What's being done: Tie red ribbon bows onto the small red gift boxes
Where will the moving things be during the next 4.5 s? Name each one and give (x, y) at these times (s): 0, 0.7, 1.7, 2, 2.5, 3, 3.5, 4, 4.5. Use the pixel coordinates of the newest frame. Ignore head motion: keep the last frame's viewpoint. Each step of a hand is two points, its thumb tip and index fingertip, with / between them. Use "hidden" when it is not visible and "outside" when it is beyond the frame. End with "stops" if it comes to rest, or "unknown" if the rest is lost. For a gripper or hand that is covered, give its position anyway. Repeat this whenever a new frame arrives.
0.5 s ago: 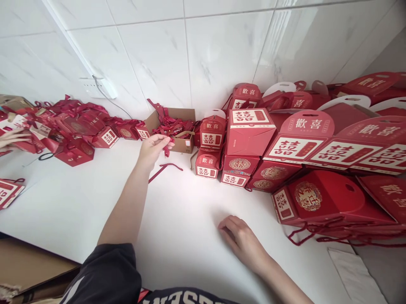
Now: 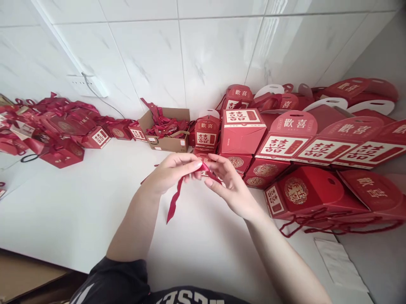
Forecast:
small red gift box with gold emblem: (301, 193) (285, 193) (227, 199) (232, 199) stops
wide red satin ribbon: (190, 173) (207, 172) (193, 170) (211, 183) (211, 183) (214, 171) (230, 178) (237, 183) (257, 182)
left hand: (203, 163)/(203, 173) (205, 168)/(207, 178) (198, 160)/(193, 170) (211, 185)/(212, 189) (207, 196)/(222, 192) (216, 179)/(227, 169) (228, 192)/(225, 202) (233, 204)/(227, 213) (198, 201)/(205, 211)
right hand: (206, 179)/(210, 156) (269, 168)/(265, 162) (228, 195)/(229, 199) (230, 176)/(217, 168) (231, 182)/(221, 186) (224, 197)/(216, 212) (229, 187)/(225, 191) (241, 187)/(229, 185) (342, 175)/(323, 153)

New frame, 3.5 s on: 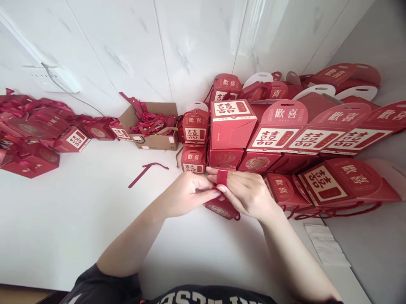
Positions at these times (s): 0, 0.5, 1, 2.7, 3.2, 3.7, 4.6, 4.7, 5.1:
small red gift box with gold emblem: (223, 204) (223, 204) (223, 204) (227, 197) (214, 198) (209, 202) (199, 192) stops
wide red satin ribbon: (221, 178) (229, 184) (250, 182) hidden (256, 208) (231, 199) (225, 194) (224, 194) (218, 191)
left hand: (221, 193)/(218, 203) (226, 206)/(220, 216) (187, 209)/(196, 219) (226, 206)/(232, 198) (198, 184)/(208, 193) (212, 211)/(207, 207) (203, 189)/(204, 187) (203, 188)/(205, 187) (204, 182)/(207, 184)
right hand: (221, 188)/(217, 191) (234, 187)/(221, 186) (335, 168)/(314, 145) unknown

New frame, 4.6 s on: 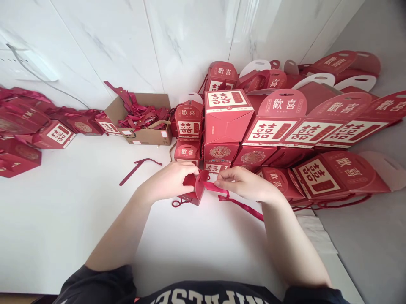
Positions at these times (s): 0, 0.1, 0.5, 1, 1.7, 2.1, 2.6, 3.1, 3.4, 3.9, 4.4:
small red gift box with gold emblem: (192, 189) (192, 189) (192, 190) (190, 187) (189, 186) (188, 186) (188, 187) (184, 183) (175, 180) (184, 189) (186, 191)
wide red satin ribbon: (219, 191) (218, 191) (213, 187) (205, 179) (192, 181) (192, 182) (191, 182) (182, 172) (187, 181) (172, 179) (191, 183)
left hand: (196, 186)/(198, 184) (197, 185)/(198, 183) (197, 179)/(201, 180) (191, 163)/(200, 155) (180, 176)/(183, 177) (178, 176)/(183, 175) (182, 175)/(182, 177) (160, 163)/(157, 167) (159, 162)/(156, 163) (134, 170)/(129, 173) (179, 185)/(176, 176)
right hand: (216, 183)/(225, 193) (213, 183)/(222, 192) (208, 179)/(217, 190) (209, 172)/(201, 177) (195, 178)/(192, 186) (195, 178)/(193, 186) (193, 179)/(192, 187) (198, 177)/(194, 181) (200, 179)/(200, 176) (191, 200)/(189, 171) (200, 177)/(205, 183)

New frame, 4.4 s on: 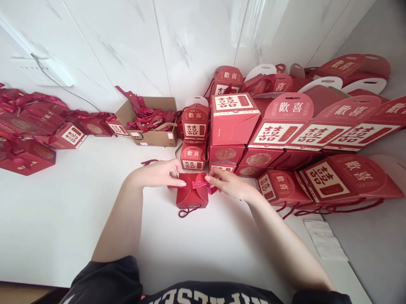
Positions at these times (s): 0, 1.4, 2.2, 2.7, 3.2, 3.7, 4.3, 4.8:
small red gift box with gold emblem: (192, 191) (202, 191) (201, 201) (201, 201) (201, 201) (201, 201) (200, 198) (204, 194)
wide red satin ribbon: (197, 183) (199, 180) (210, 183) (210, 157) (209, 151) (210, 152) (214, 158) (207, 160)
left hand: (186, 185)/(182, 176) (181, 181)/(170, 184) (176, 170)/(180, 175) (212, 137)/(205, 133) (216, 139)/(208, 141) (218, 145)/(204, 152) (205, 192)/(207, 164) (205, 201)/(207, 192)
right hand: (207, 177)/(211, 184) (221, 184)/(230, 191) (253, 156)/(260, 157) (226, 144)/(222, 151) (219, 145)/(210, 146) (223, 143)/(215, 146) (226, 140)/(223, 151) (214, 141)/(215, 153)

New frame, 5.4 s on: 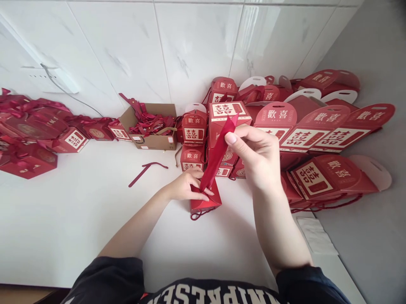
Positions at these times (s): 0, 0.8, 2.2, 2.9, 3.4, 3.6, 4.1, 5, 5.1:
small red gift box with gold emblem: (206, 195) (212, 208) (217, 200) stops
wide red satin ribbon: (216, 155) (234, 181) (237, 166) (241, 165) (208, 177) (216, 185) (224, 184) (215, 196) (215, 196)
left hand: (209, 201)/(214, 194) (210, 213)/(212, 208) (218, 205)/(221, 200) (218, 199)/(221, 199) (217, 201)/(220, 201) (218, 201)/(219, 202) (220, 202)/(216, 203) (218, 201)/(207, 206) (217, 204)/(201, 204)
right hand: (227, 135)/(227, 146) (246, 169)/(246, 179) (248, 152)/(248, 163) (257, 148)/(253, 160) (230, 174)/(228, 183) (224, 196)/(220, 192) (231, 182)/(231, 185) (183, 217)/(183, 222) (180, 226)/(182, 228)

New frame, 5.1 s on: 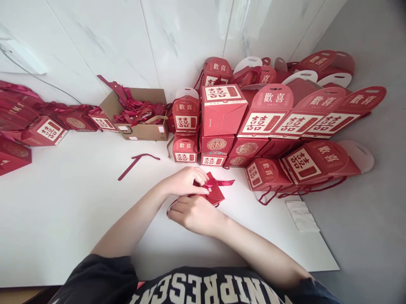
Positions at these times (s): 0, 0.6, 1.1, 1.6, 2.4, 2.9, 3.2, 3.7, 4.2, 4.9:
small red gift box with gold emblem: (209, 191) (206, 198) (200, 198) (199, 197) (202, 192) stops
wide red satin ribbon: (208, 187) (206, 186) (199, 193) (201, 193) (208, 195) stops
left hand: (211, 194)/(194, 195) (210, 195)/(198, 199) (202, 192)/(201, 194) (199, 193)/(199, 194) (200, 186)/(199, 190) (200, 188)/(198, 192) (199, 186)/(197, 191) stops
right hand: (173, 218)/(175, 220) (206, 184)/(208, 191) (209, 200)/(213, 201) (208, 203)/(208, 204) (207, 187)/(202, 189) (210, 185)/(204, 184) (212, 185)/(203, 182) (213, 177)/(207, 171) (215, 179)/(209, 173) (213, 182)/(205, 173)

